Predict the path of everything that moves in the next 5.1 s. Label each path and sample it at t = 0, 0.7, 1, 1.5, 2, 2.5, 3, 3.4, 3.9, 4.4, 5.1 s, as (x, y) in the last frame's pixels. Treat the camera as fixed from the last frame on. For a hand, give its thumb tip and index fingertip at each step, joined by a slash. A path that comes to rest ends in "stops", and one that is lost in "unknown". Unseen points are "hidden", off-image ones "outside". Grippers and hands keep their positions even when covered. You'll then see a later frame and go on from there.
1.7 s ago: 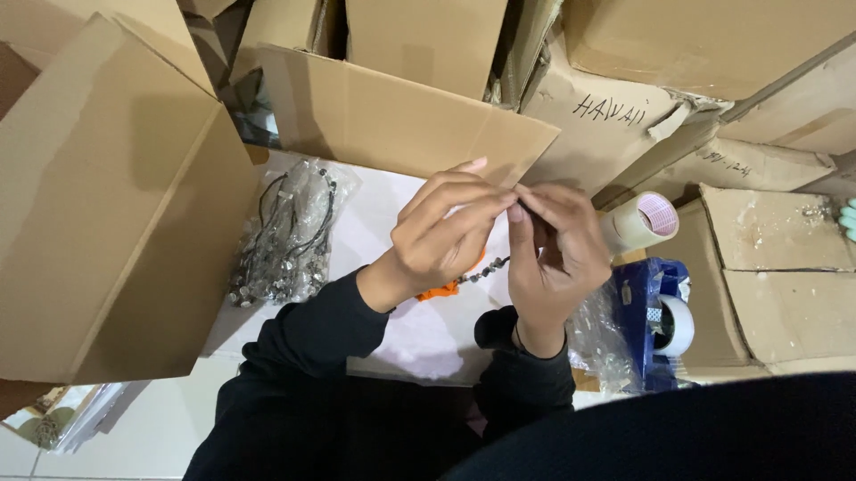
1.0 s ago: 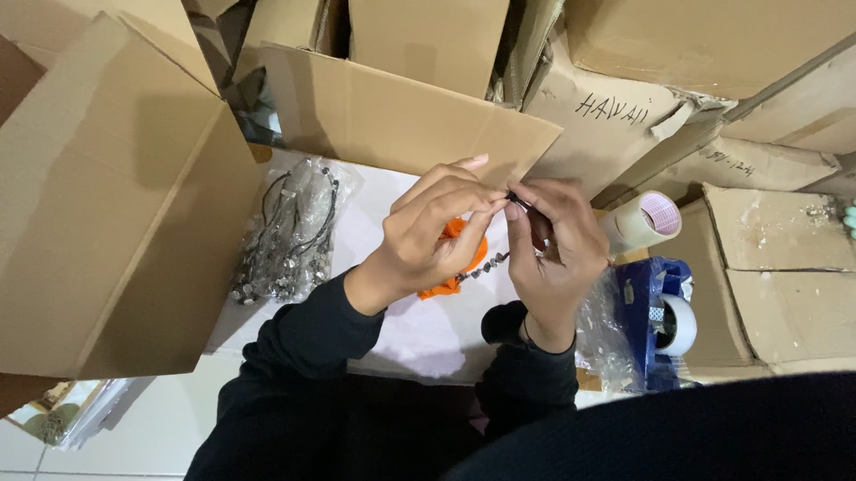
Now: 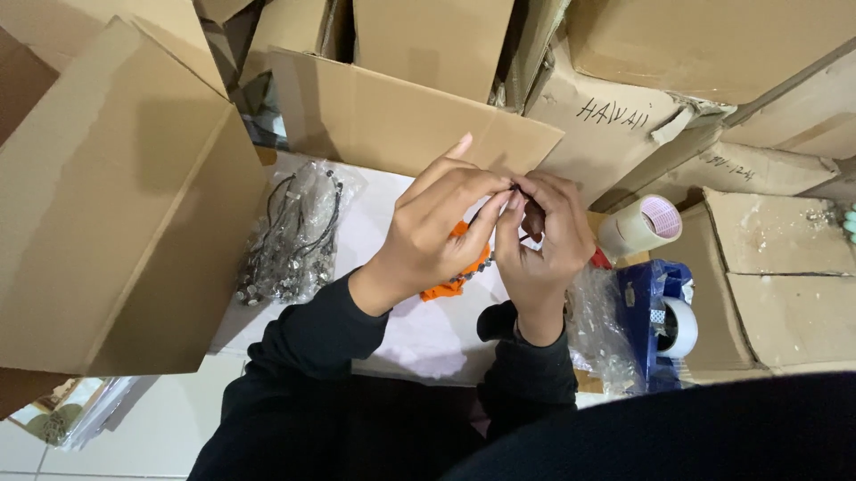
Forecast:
black cord beaded necklace: (472, 273) (475, 278) (475, 262) (451, 265) (369, 271) (365, 261) (376, 289) (448, 251) (434, 267) (424, 262) (424, 257)
orange cloth: (455, 267) (455, 267) (455, 267) (455, 267) (455, 267) (455, 267) (428, 249) (432, 164) (476, 173) (472, 191) (623, 196)
left hand: (506, 193)/(509, 183) (513, 190)/(517, 183) (495, 186)/(506, 184) (432, 147)/(449, 143) (355, 156)/(359, 153) (366, 169)/(365, 161) (438, 244)/(439, 241) (447, 256)/(458, 244) (481, 234)/(479, 227) (502, 181)/(514, 163) (497, 171)/(494, 176)
right hand: (523, 186)/(518, 179) (524, 186)/(548, 197) (508, 187)/(526, 207) (560, 191)/(567, 178) (475, 216)/(473, 212) (443, 228)/(439, 228) (459, 222)/(449, 212) (493, 183)/(506, 169) (501, 170)/(517, 162) (507, 157)/(524, 151) (729, 195)/(797, 195)

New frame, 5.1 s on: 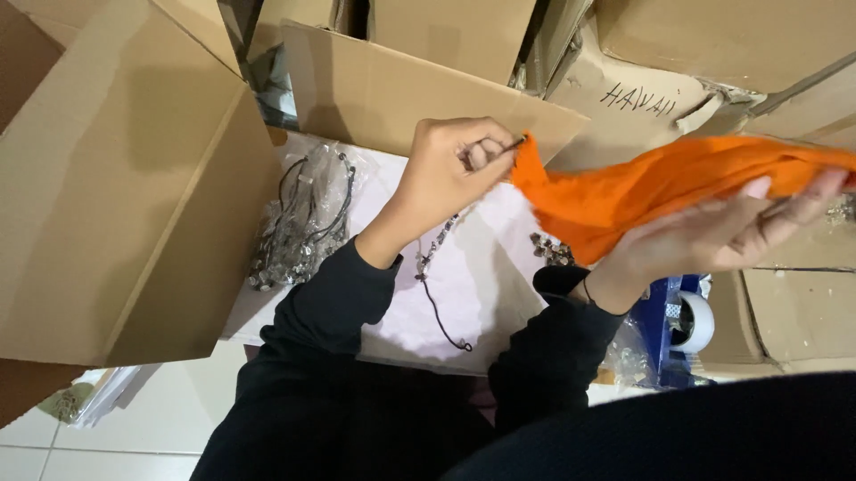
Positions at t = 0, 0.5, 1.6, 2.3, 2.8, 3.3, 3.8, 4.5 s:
black cord beaded necklace: (436, 243) (426, 237) (423, 260) (421, 257) (432, 251) (427, 257) (413, 267) (424, 263)
orange cloth: (655, 184) (661, 203) (505, 195) (506, 195) (488, 214) (498, 217) (479, 227) (519, 208)
left hand: (517, 154)/(514, 159) (516, 153)/(493, 164) (502, 155)/(519, 160) (509, 144)/(516, 143) (513, 148)/(523, 159) (515, 161)/(526, 172) (509, 158)/(525, 170) (502, 149)/(514, 165)
right hand: (761, 185)/(838, 188) (733, 260)/(745, 192) (541, 132)/(551, 135) (559, 134)/(572, 133) (526, 142)/(521, 124) (581, 151)/(563, 171) (525, 158)/(528, 144) (616, 139)/(599, 126)

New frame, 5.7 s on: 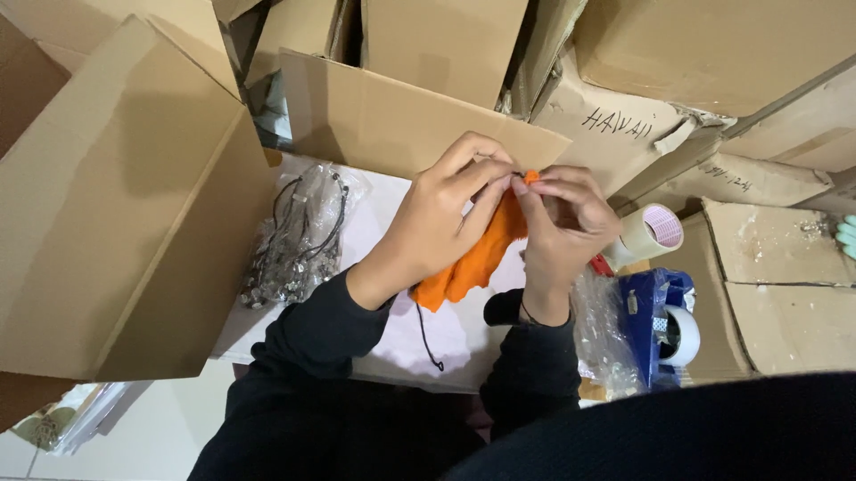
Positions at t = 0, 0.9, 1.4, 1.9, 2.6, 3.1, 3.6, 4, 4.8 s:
black cord beaded necklace: (416, 294) (410, 292) (422, 287) (443, 274) (431, 278) (420, 300) (432, 287) (434, 275) (448, 260)
left hand: (503, 173)/(511, 181) (505, 174)/(519, 175) (513, 182)/(526, 182) (527, 194)/(532, 179) (512, 191)/(521, 193) (520, 187)/(524, 180) (529, 196)/(529, 181) (524, 184)/(527, 172) (520, 180)/(526, 168)
right hand: (514, 181)/(533, 187) (521, 184)/(536, 161) (542, 169)/(527, 174) (541, 183)/(514, 198) (524, 188)/(522, 190) (537, 191)/(539, 191) (548, 187)/(549, 182) (533, 184)/(538, 180) (519, 181)/(537, 193)

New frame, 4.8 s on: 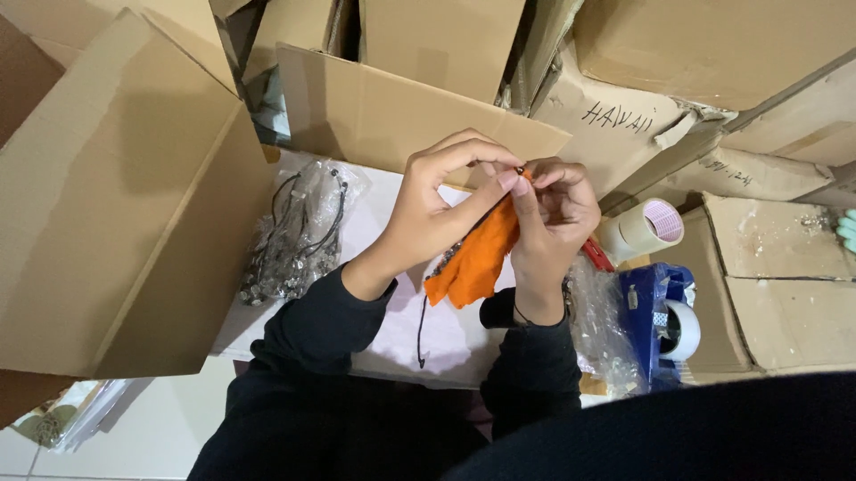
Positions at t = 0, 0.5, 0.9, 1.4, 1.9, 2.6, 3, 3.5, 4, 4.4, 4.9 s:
black cord beaded necklace: (445, 258) (432, 267) (431, 273) (426, 277) (426, 277) (430, 271) (423, 276) (448, 261) (432, 269) (427, 272) (420, 270)
orange cloth: (481, 251) (480, 249) (488, 249) (497, 241) (486, 244) (482, 242) (483, 243) (494, 245) (486, 247) (488, 249) (482, 238)
left hand: (517, 178)/(524, 165) (521, 182)/(532, 148) (518, 180)/(528, 152) (516, 179)/(525, 164) (512, 178)/(523, 171) (506, 172)/(519, 160) (517, 180)/(528, 162) (525, 196)/(539, 144) (517, 185)/(520, 136) (520, 185)/(527, 146) (514, 166)/(513, 137)
right hand: (517, 178)/(535, 190) (532, 169)/(541, 172) (538, 170)/(550, 175) (571, 171)/(570, 168) (535, 167)/(538, 168) (539, 167)/(538, 156) (537, 166)/(552, 164) (564, 165)/(569, 173) (538, 183)/(550, 175) (541, 176)/(557, 181) (527, 181)/(533, 164)

